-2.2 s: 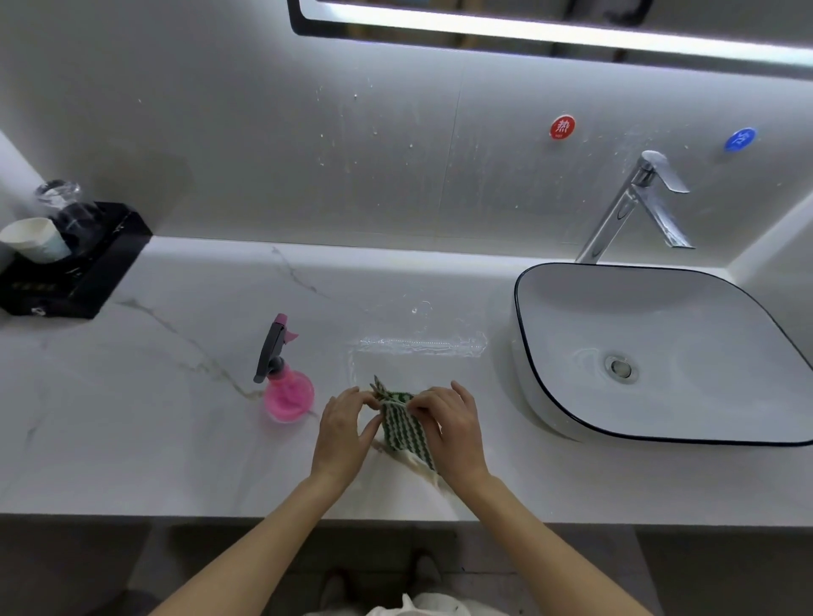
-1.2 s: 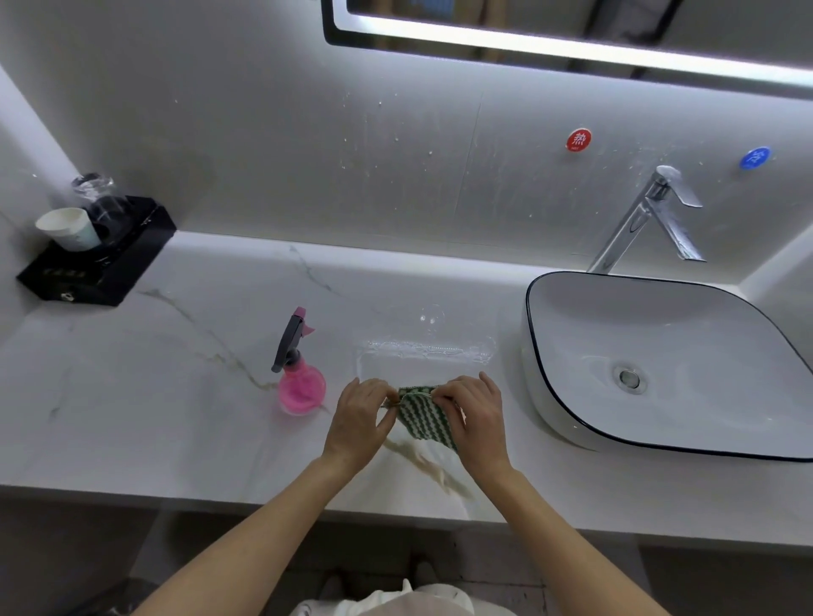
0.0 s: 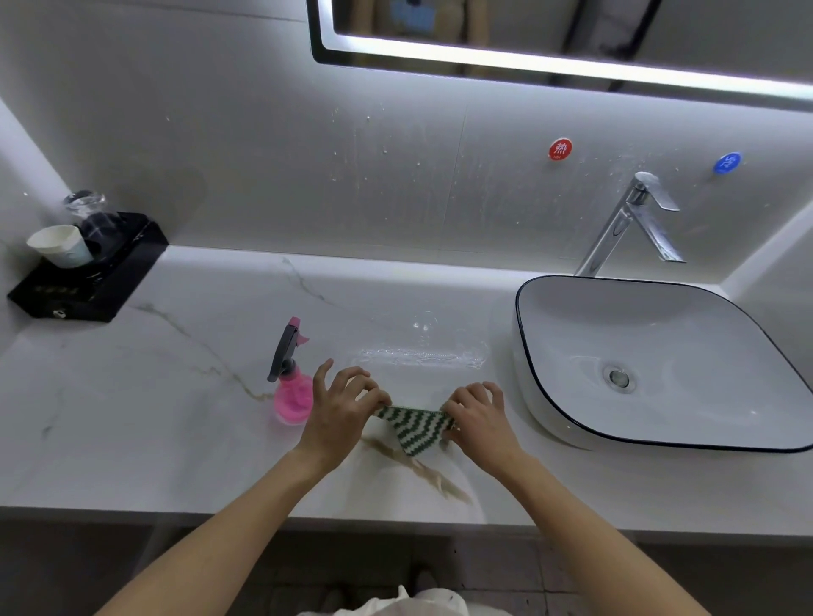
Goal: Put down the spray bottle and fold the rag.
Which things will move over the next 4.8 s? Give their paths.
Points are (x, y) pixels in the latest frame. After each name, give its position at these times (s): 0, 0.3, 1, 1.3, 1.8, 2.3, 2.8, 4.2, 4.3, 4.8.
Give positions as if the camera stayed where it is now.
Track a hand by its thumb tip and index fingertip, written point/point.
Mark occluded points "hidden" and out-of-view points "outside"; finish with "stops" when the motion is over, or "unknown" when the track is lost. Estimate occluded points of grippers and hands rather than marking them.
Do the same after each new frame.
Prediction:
green and white striped rag: (414, 427) (415, 420) (416, 397) (420, 363) (411, 404) (416, 421) stops
left hand: (366, 411)/(379, 402) (364, 400)/(374, 390) (355, 387)/(359, 372) (355, 354)/(361, 342) (347, 450)/(352, 441) (348, 458)/(353, 464) (376, 412)/(387, 402) (335, 486)/(341, 462) (335, 484)/(341, 462) (347, 466)/(351, 453)
right hand: (448, 448)/(448, 427) (446, 441)/(455, 420) (483, 385)/(483, 390) (502, 362)/(494, 359) (483, 448)/(469, 429) (490, 476)/(476, 459) (444, 478)/(449, 459) (497, 470)/(487, 451) (497, 467)/(488, 450) (494, 453)/(488, 440)

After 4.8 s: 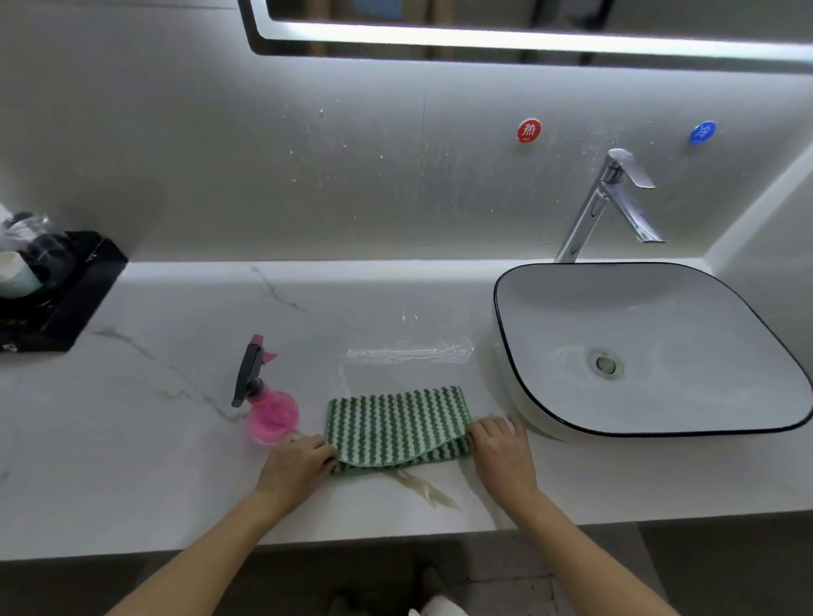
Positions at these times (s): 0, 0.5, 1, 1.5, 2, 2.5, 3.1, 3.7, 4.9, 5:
green and white striped rag: (398, 428) (426, 389) (405, 320) (391, 296) (395, 361) (395, 411) (397, 400) (395, 396) stops
left hand: (329, 484)/(331, 470) (347, 345)/(339, 343) (312, 298)/(310, 292) (307, 269)/(305, 266) (316, 371)/(316, 376) (325, 471)/(317, 484) (328, 411)/(332, 398) (325, 378)/(329, 375) (377, 403)/(380, 401) (394, 417)/(396, 419)
right hand: (481, 455)/(473, 443) (491, 330)/(485, 330) (501, 274)/(498, 273) (495, 250)/(489, 250) (497, 358)/(492, 353) (491, 465)/(489, 471) (484, 428)/(473, 413) (469, 360)/(459, 356) (465, 428)/(460, 431) (472, 430)/(467, 434)

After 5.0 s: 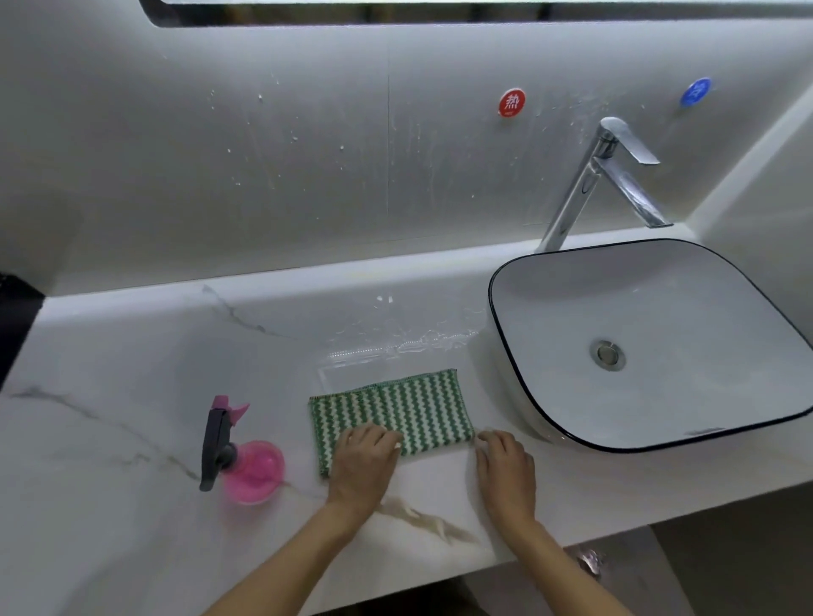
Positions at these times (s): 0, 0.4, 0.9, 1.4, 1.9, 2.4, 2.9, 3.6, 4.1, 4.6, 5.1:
green and white striped rag: (393, 418) (389, 421) (386, 421) (387, 419) (364, 424) (353, 431) (354, 433) (352, 435) (353, 428) stops
left hand: (395, 453)/(397, 453) (463, 471)/(458, 449) (471, 438)/(464, 440) (456, 438)/(454, 434) (388, 453)/(385, 449) (347, 480)/(336, 478) (332, 484)/(321, 481) (326, 486)/(323, 484) (344, 482)/(341, 460) (360, 497)/(344, 455) (325, 505)/(326, 471)
right hand: (481, 452)/(475, 454) (468, 390)/(463, 378) (459, 367)/(448, 366) (451, 367)/(442, 356) (377, 370)/(373, 375) (311, 400)/(322, 397) (315, 405)/(317, 400) (312, 399)/(315, 386) (377, 405)/(374, 389) (376, 473)/(376, 443) (351, 478)/(354, 437)

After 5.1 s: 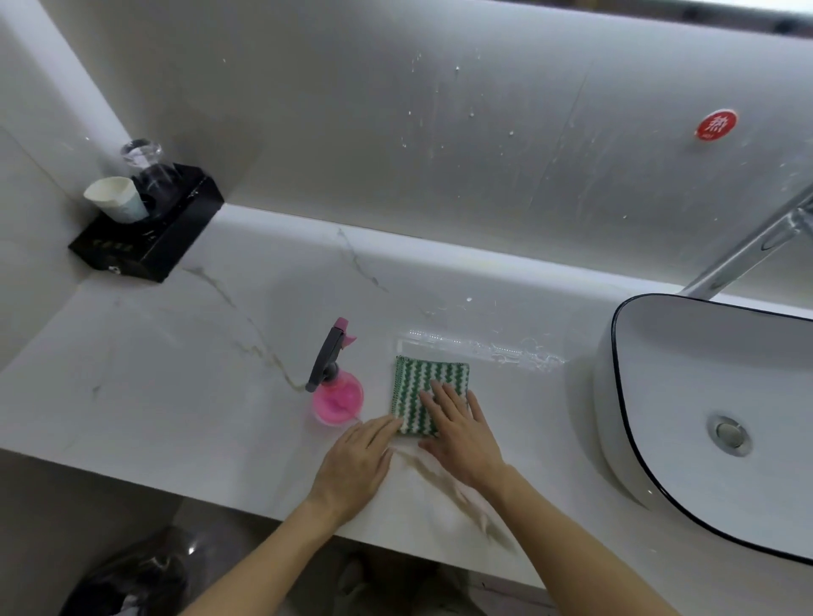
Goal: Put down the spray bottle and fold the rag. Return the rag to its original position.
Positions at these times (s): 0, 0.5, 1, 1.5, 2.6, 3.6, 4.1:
green and white striped rag: (428, 392) (427, 394) (429, 393) (420, 406) (184, 361) (135, 329) (65, 349)
pink spray bottle: (335, 389) (335, 389) (338, 388) (340, 389) (57, 327) (78, 283) (78, 283)
left hand: (391, 450)/(399, 423) (332, 422)/(300, 378) (344, 387)/(324, 357) (346, 390)/(328, 365) (56, 325)/(49, 303) (74, 292)/(50, 271) outside
right hand: (418, 439)/(428, 407) (385, 439)/(410, 367) (390, 418)/(416, 370) (409, 424)/(401, 410) (177, 378)/(183, 354) (125, 338)/(135, 324) (57, 374)/(55, 344)

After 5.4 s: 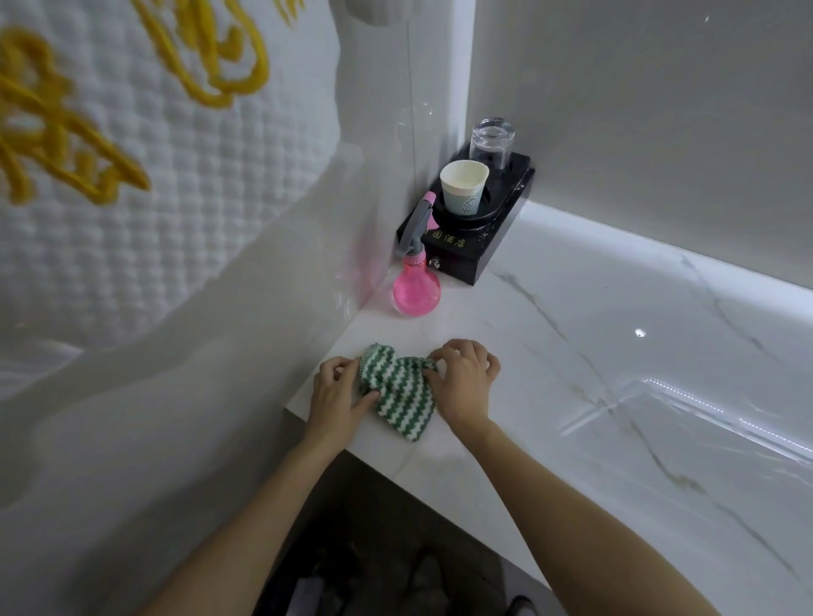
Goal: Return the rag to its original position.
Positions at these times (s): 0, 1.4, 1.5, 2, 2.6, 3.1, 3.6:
left hand: (375, 392)/(363, 359) (354, 392)/(346, 389) (353, 388)/(341, 380) (384, 355)/(394, 330) (367, 385)/(367, 363) (348, 396)/(345, 390) (385, 359)/(394, 336)
right hand: (428, 366)/(433, 357) (444, 358)/(453, 350) (448, 359)/(462, 347) (404, 444)/(410, 423) (439, 376)/(448, 376) (447, 358)/(449, 358) (403, 421)/(407, 413)

